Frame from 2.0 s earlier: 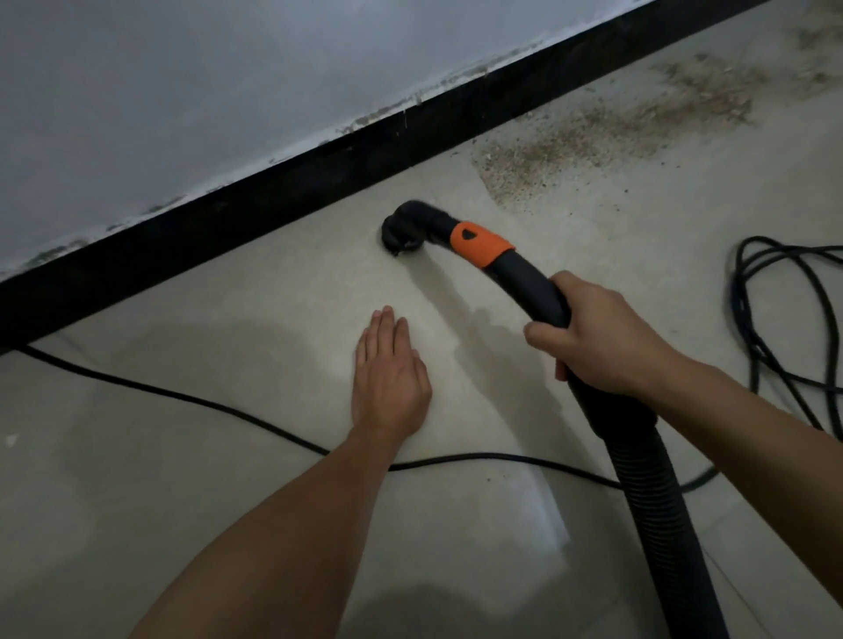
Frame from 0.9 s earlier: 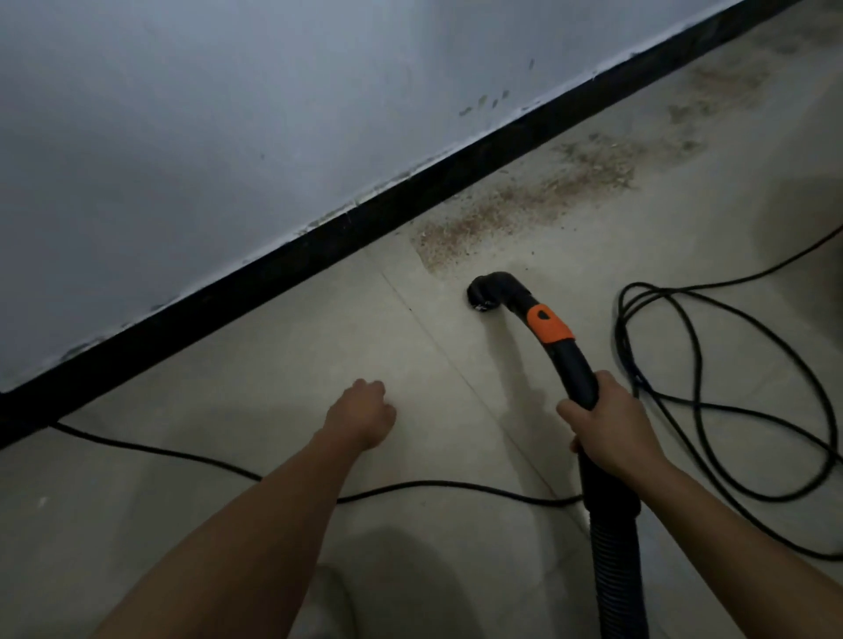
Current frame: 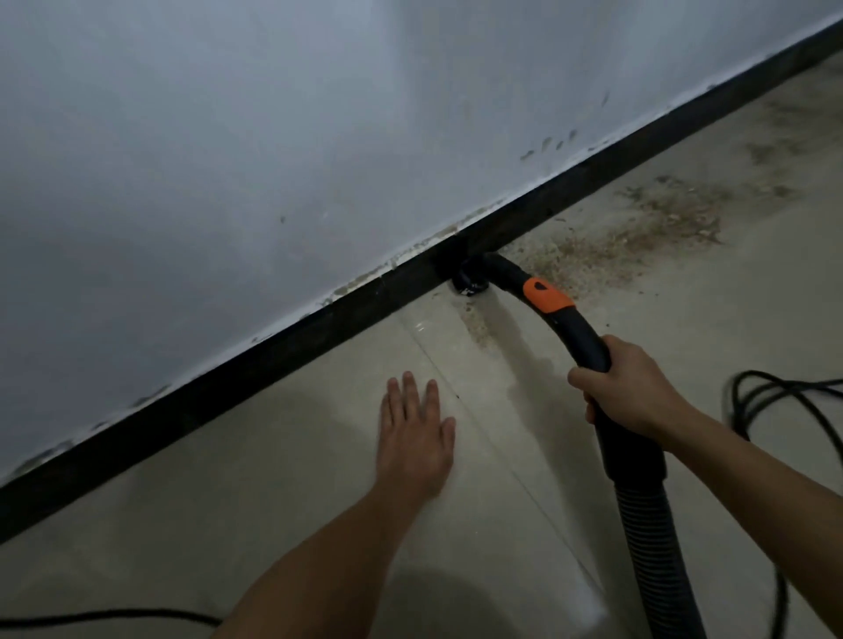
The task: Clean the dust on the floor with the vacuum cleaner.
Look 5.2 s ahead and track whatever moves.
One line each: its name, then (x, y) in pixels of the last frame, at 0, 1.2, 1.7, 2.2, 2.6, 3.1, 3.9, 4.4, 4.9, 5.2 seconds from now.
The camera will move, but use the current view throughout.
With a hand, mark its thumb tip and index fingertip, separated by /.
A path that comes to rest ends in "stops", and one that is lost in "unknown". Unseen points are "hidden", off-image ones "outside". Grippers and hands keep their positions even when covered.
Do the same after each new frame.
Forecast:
black vacuum hose wand with orange band and brush nozzle: (566, 323) (634, 390) (564, 338) (635, 392) outside (759, 472) (675, 363) (611, 301) (652, 372) (582, 325)
left hand: (449, 414)/(428, 376) (445, 417)/(427, 377) (443, 425)/(426, 382) (441, 418)/(423, 384) (514, 415)/(503, 387) (497, 419)/(487, 388) (491, 422)/(484, 390) (490, 424)/(483, 392) (488, 422)/(482, 388) (491, 421)/(484, 383)
right hand: (570, 375)/(580, 365) (660, 463)/(666, 444) (574, 391)/(589, 376) (656, 466)/(667, 445) outside (778, 560)/(799, 550) (674, 425)/(688, 413) (612, 354)/(624, 342) (669, 445)/(681, 427) (589, 381)/(601, 365)

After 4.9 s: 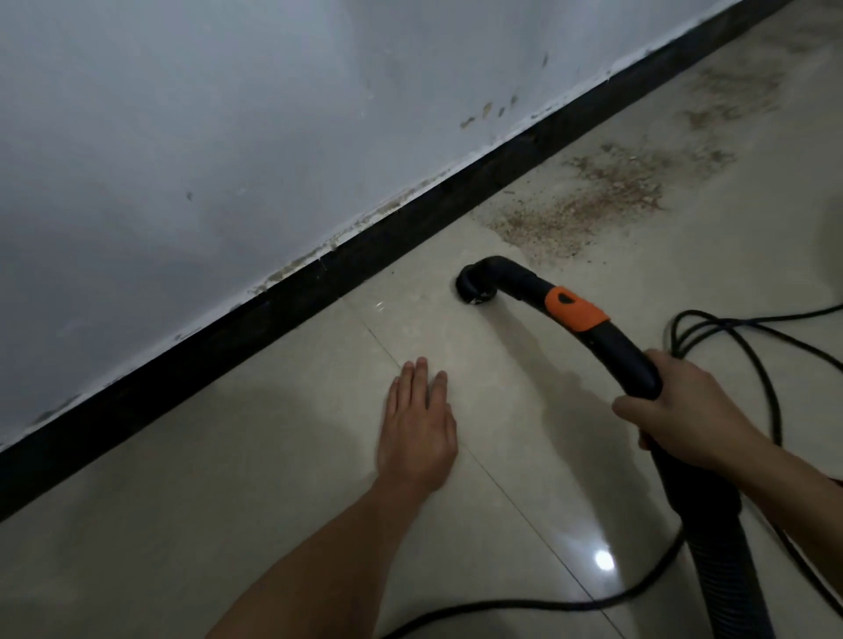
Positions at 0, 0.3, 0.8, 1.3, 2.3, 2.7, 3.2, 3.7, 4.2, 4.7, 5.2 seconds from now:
black vacuum hose wand with orange band and brush nozzle: (602, 339) (532, 295) (770, 395) (719, 332) (601, 245) (577, 250) (515, 305) (742, 417) (831, 369) (749, 297) (696, 255)
left hand: (444, 404)/(438, 369) (447, 402)/(439, 364) (473, 395)/(459, 363) (460, 400)/(454, 365) (460, 403)/(456, 366) (460, 402)/(454, 368) (375, 445)/(370, 417) (479, 386)/(471, 362) (515, 346)/(504, 316) (500, 274)/(481, 252) (495, 273)/(479, 253)
right hand: (621, 410)/(631, 391) (541, 353)/(553, 335) (765, 473)/(788, 466) (715, 400)/(729, 386) (600, 297)/(613, 286) (580, 305)/(590, 293) (530, 360)/(539, 346) (751, 498)/(767, 487) (805, 436)/(831, 432) (738, 357)/(754, 342) (690, 310)/(705, 297)

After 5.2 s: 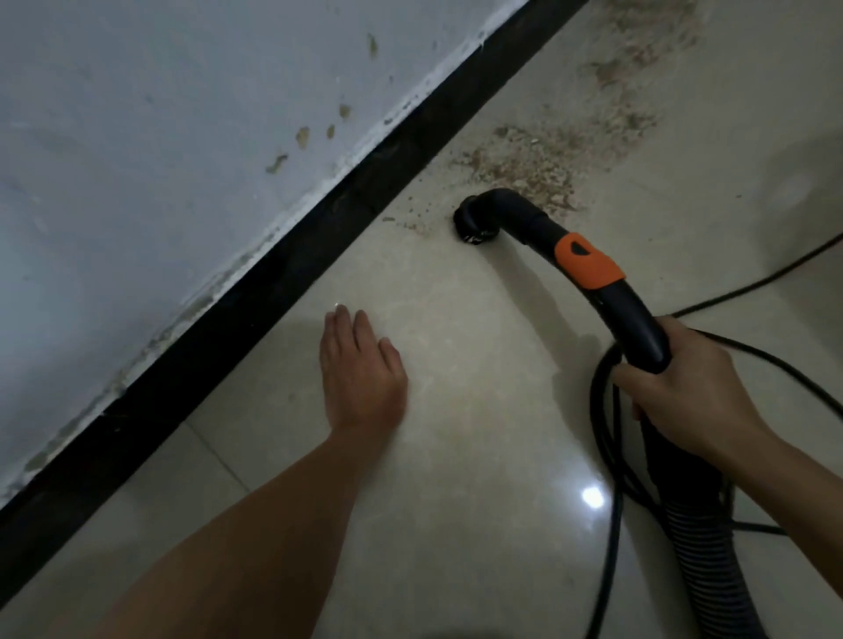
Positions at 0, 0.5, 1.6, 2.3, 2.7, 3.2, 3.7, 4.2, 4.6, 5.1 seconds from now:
black vacuum hose wand with orange band and brush nozzle: (613, 299) (529, 248) outside (794, 333) (680, 317) (616, 259) (555, 219) (602, 248) (828, 309) (728, 259)
left hand: (378, 342)/(355, 316) (380, 345)/(360, 320) (429, 325)/(413, 296) (437, 322)/(415, 295) (437, 320)/(416, 295) (436, 316)/(415, 294) (435, 319)/(416, 295) (434, 320)/(414, 294) (450, 285)/(434, 259) (457, 264)/(437, 243)
right hand: (614, 376)/(629, 358) (535, 315)/(552, 297) outside (772, 412)/(800, 397) (687, 385)/(699, 358) (626, 321)/(646, 306) (567, 278)/(585, 261) (613, 310)/(629, 292) (804, 382)/(837, 372) (724, 326)/(744, 306)

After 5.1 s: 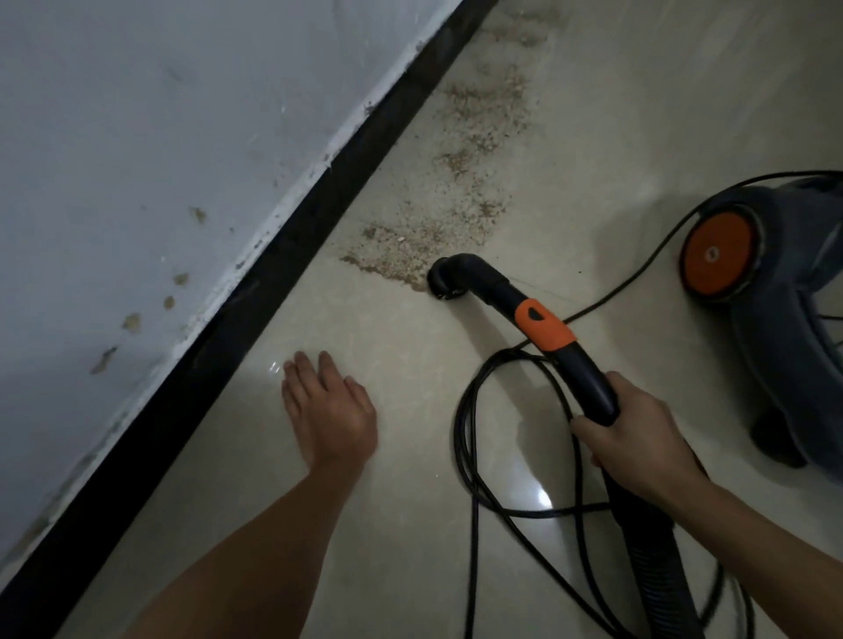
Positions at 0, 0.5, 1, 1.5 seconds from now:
black vacuum hose wand with orange band and brush nozzle: (569, 361) (550, 359) (509, 328) (448, 275)
right hand: (578, 423)/(587, 406) (556, 422)/(567, 406) (522, 386)/(530, 368) (455, 330)/(461, 312)

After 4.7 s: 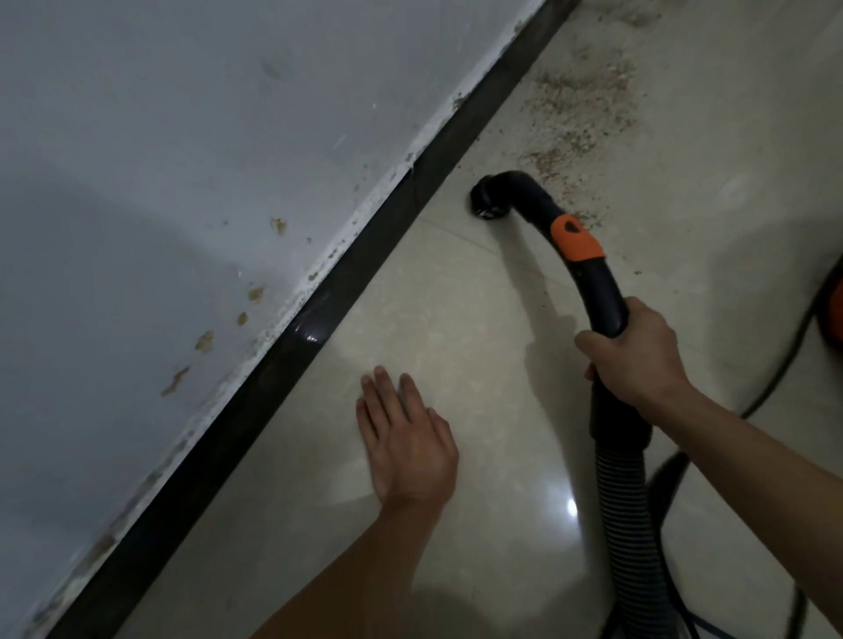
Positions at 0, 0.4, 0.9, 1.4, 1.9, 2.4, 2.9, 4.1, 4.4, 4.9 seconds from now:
black vacuum hose wand with orange band and brush nozzle: (591, 275) (556, 236) (606, 385) (669, 419) outside outside outside (658, 276) (634, 248) (601, 162)
left hand: (426, 414)/(400, 386) (425, 414)/(401, 385) (424, 413)/(401, 385) (460, 446)/(433, 404) (515, 428)/(492, 401) (500, 397)/(477, 368) (502, 392)/(476, 354) stops
right hand: (579, 339)/(595, 326) (547, 289)/(563, 277) (609, 457)/(627, 441) (658, 486)/(683, 476) (819, 479)/outside outside (837, 439)/outside (661, 332)/(676, 309) (635, 302)/(647, 280) (593, 210)/(612, 195)

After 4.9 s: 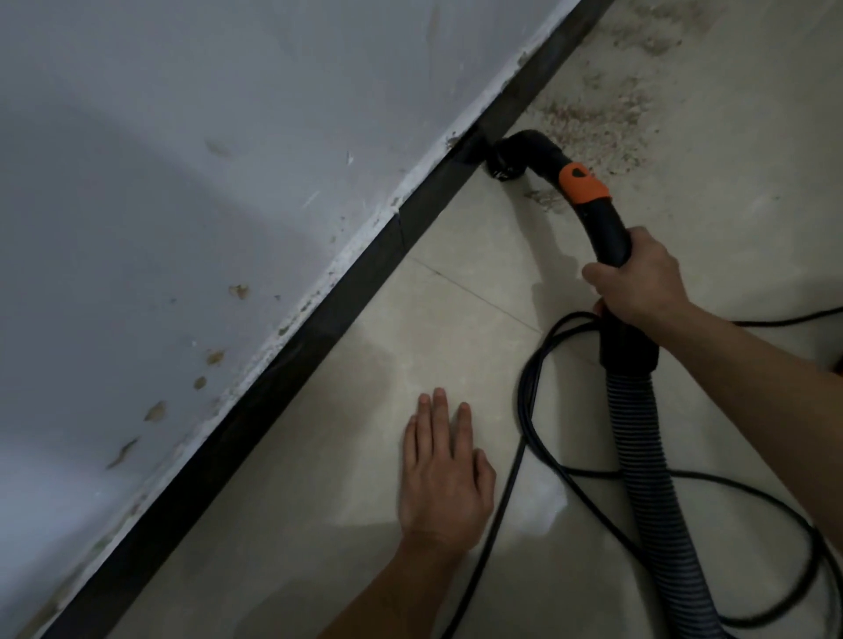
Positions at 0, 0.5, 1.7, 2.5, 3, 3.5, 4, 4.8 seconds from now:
black vacuum hose wand with orange band and brush nozzle: (598, 216) (573, 309) (397, 620) hidden hidden hidden hidden hidden
left hand: (476, 453)/(457, 408) (473, 453)/(457, 409) (193, 636)/(192, 604) unknown
right hand: (587, 265)/(608, 251) (585, 374)/(593, 349) outside unknown

